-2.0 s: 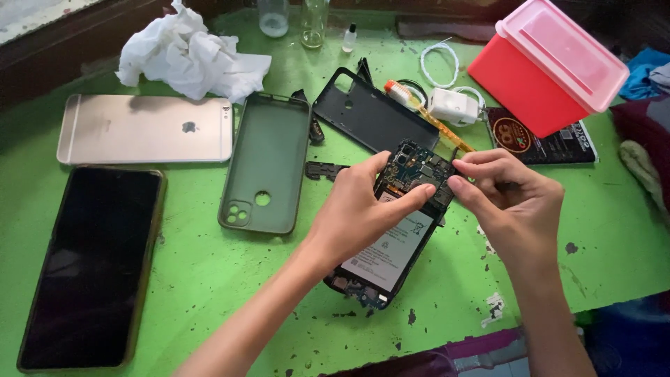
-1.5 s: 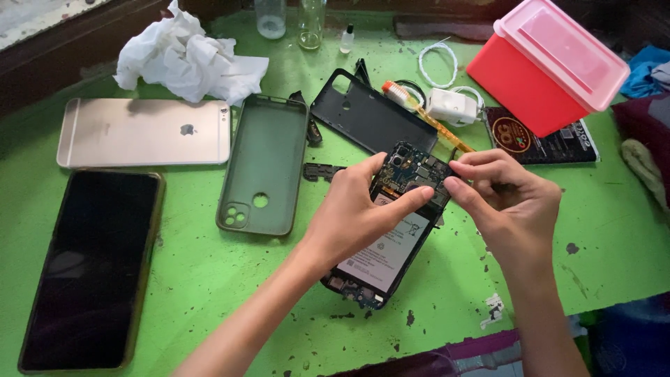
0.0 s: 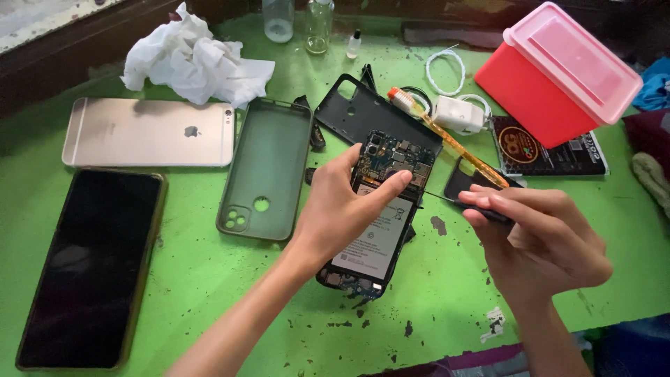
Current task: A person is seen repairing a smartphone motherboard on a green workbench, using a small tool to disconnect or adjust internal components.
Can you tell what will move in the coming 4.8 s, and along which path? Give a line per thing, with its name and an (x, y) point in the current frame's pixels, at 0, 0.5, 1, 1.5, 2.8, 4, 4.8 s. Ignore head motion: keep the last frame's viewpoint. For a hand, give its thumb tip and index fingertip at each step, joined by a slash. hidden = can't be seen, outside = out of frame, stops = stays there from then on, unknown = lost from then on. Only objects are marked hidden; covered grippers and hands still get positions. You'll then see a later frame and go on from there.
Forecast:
small black screwdriver: (469, 206) (462, 205) (461, 206) (460, 207) (461, 210) (460, 216) (458, 220)
left hand: (409, 177)/(358, 142) (407, 172)/(381, 184) (408, 171)/(383, 183) (408, 177)/(356, 141) (408, 174)/(368, 148) stops
right hand: (467, 206)/(493, 200) (459, 204)/(482, 198) (459, 205)/(480, 201) (454, 204)/(476, 202) (458, 202)/(477, 200) (451, 214)/(480, 215) (447, 228)/(477, 219)

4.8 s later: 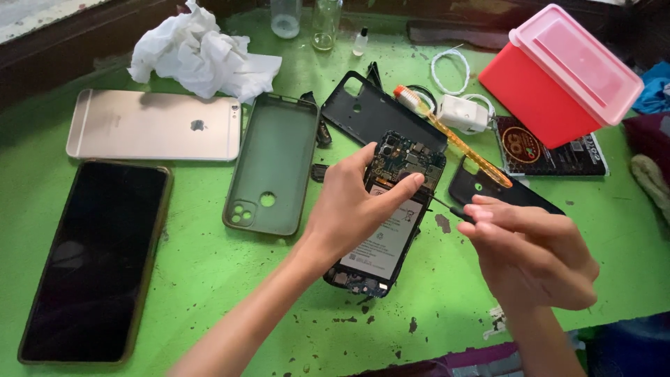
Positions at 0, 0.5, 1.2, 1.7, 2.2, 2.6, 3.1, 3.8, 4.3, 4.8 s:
left hand: (421, 180)/(372, 142) (422, 174)/(389, 189) (421, 178)/(373, 140) (421, 179)/(376, 144) (424, 177)/(394, 187) (419, 174)/(399, 182) (420, 180)/(370, 140) stops
right hand: (455, 225)/(486, 216) (469, 222)/(484, 230) (480, 232)/(482, 228) (454, 228)/(477, 229) (474, 217)/(500, 225) (458, 225)/(479, 235) (474, 221)/(487, 231) (460, 237)/(493, 224) (476, 214)/(493, 217) (463, 225)/(489, 236)

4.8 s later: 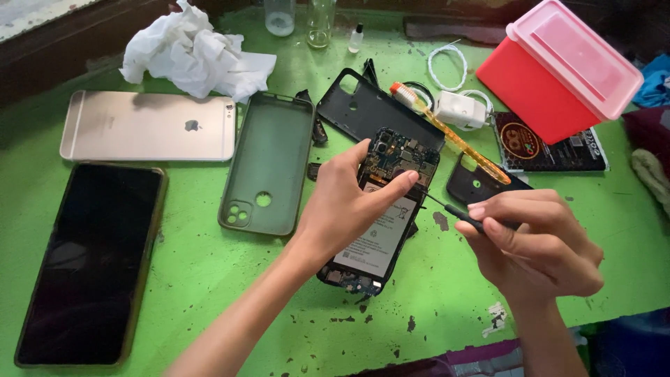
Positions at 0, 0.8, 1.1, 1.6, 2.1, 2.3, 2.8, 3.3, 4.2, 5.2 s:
left hand: (417, 177)/(366, 137) (416, 170)/(392, 180) (414, 176)/(364, 138) (418, 174)/(390, 162) (418, 174)/(391, 184) (416, 176)/(364, 137) (415, 169)/(394, 178) (417, 171)/(390, 183) (416, 177)/(366, 135) (416, 175)/(367, 138)
right hand: (460, 223)/(486, 235) (480, 229)/(480, 220) (471, 216)/(482, 218) (461, 218)/(490, 223) (452, 222)/(486, 232) (458, 222)/(489, 222) (474, 207)/(496, 210) (460, 214)/(486, 226) (485, 224)/(484, 214) (451, 224)/(485, 225)

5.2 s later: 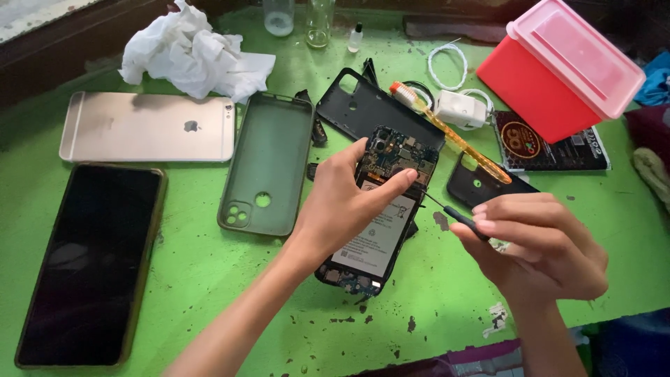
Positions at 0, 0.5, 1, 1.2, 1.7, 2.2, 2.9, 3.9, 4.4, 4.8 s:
opened smartphone with exposed motherboard: (378, 212) (376, 211) (380, 214) (379, 214) (379, 214) (378, 214) (379, 214) (390, 235) (400, 247) (398, 247)
small black screwdriver: (461, 218) (459, 211) (465, 210) (465, 213) (465, 218) (466, 208) (468, 207) (511, 170) hidden hidden
left hand: (415, 175)/(367, 137) (416, 169)/(387, 179) (420, 179)/(371, 141) (420, 176)/(395, 185) (420, 177)/(398, 183) (418, 175)/(397, 181) (420, 177)/(384, 156) (442, 217)/(426, 205) (419, 196)/(427, 215) (422, 194)/(418, 219)
right hand: (450, 224)/(484, 224) (474, 226)/(473, 212) (463, 217)/(504, 196) (460, 221)/(492, 221) (457, 223)/(496, 233) (468, 215)/(483, 209) (474, 213)/(490, 206) (477, 173)/(483, 145) (443, 189)/(447, 173) (446, 188)/(451, 179)

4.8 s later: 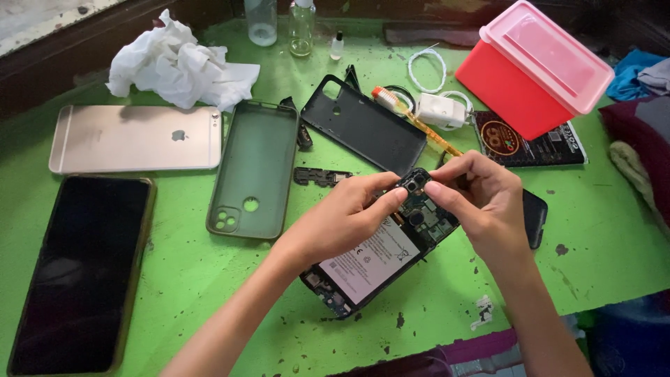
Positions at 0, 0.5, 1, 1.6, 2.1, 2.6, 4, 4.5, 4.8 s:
opened smartphone with exposed motherboard: (381, 243) (380, 243) (380, 242) (374, 246) (366, 253) (364, 254) (365, 254) (358, 250) (351, 245)
small black screwdriver: hidden hidden hidden (481, 154) (498, 173) (463, 178) (450, 184) (445, 180) (428, 174)
left hand: (401, 191)/(399, 215) (400, 191)/(402, 215) (405, 195)/(404, 210) (405, 199)/(398, 188) (402, 207)/(395, 193) (402, 211)/(396, 197) (401, 209)/(396, 197) (395, 205)/(390, 196) (387, 200)/(383, 192)
right hand: (425, 184)/(430, 176) (425, 187)/(429, 179) (423, 188)/(428, 179) (475, 160)/(471, 120) (490, 172)/(511, 152) (471, 175)/(488, 167) (461, 192)/(471, 175) (457, 184)/(472, 182) (429, 196)/(457, 173)

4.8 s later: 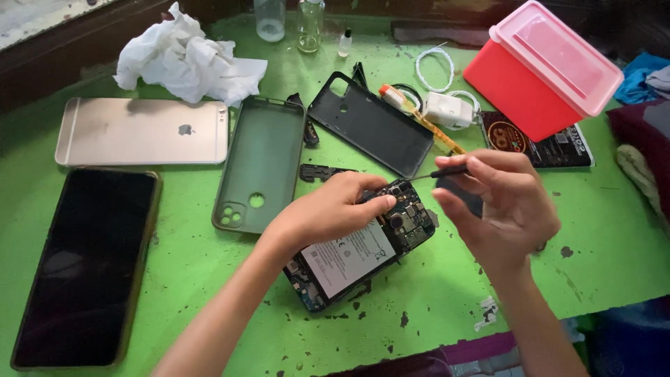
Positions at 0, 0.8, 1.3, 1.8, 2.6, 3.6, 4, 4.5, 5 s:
small black screwdriver: (438, 174) (429, 170) (429, 168) (431, 163) (430, 164) (426, 167) (425, 166) (433, 170) (427, 164)
left hand: (395, 199)/(389, 191) (391, 197)/(388, 192) (389, 195)/(387, 194) (390, 197)/(387, 188) (390, 197)/(386, 185) (391, 196)/(376, 213) (390, 197)/(386, 193) (390, 197)/(386, 206) (390, 196)/(388, 200)
right hand: (438, 196)/(467, 173) (435, 180)/(452, 166) (424, 169)/(440, 164) (441, 160)/(459, 143) (441, 161)/(454, 146) (425, 182)/(443, 157) (434, 160)/(443, 150) (422, 175)/(445, 162) (439, 161)/(441, 144)

